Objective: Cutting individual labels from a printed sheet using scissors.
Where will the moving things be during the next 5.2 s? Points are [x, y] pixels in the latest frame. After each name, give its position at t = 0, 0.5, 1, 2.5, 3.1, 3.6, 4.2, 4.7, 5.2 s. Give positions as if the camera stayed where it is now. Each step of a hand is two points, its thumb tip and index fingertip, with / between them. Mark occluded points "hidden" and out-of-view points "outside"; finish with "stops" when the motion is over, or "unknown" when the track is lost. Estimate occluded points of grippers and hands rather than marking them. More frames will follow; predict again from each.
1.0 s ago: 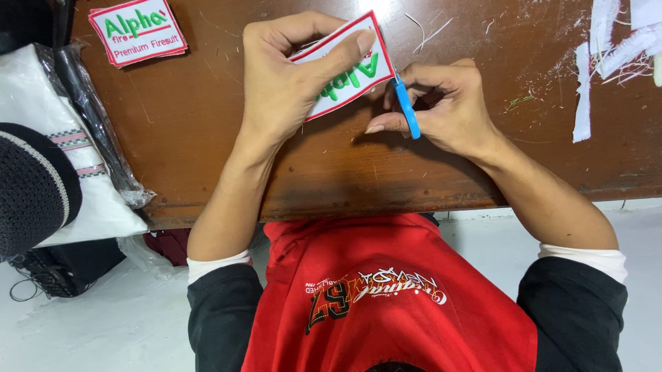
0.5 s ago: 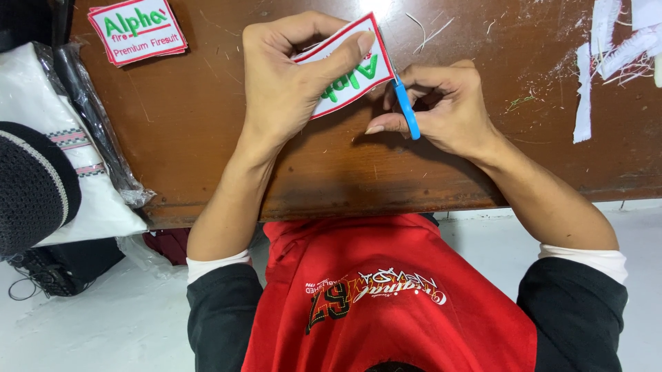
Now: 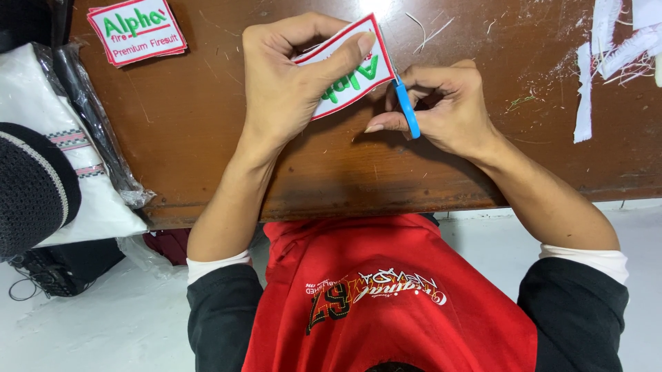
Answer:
red-bordered Alpha label: [342, 68] [342, 68] [343, 67] [348, 73] [349, 74] [348, 75] [351, 77] [354, 79] [348, 75]
left hand: [372, 39]/[367, 45] [373, 40]/[367, 48] [372, 40]/[369, 45] [382, 49]/[375, 57] [377, 41]/[372, 39] [377, 43]/[374, 42] [379, 45]/[377, 43] [382, 47]/[379, 44] [376, 42]/[372, 41]

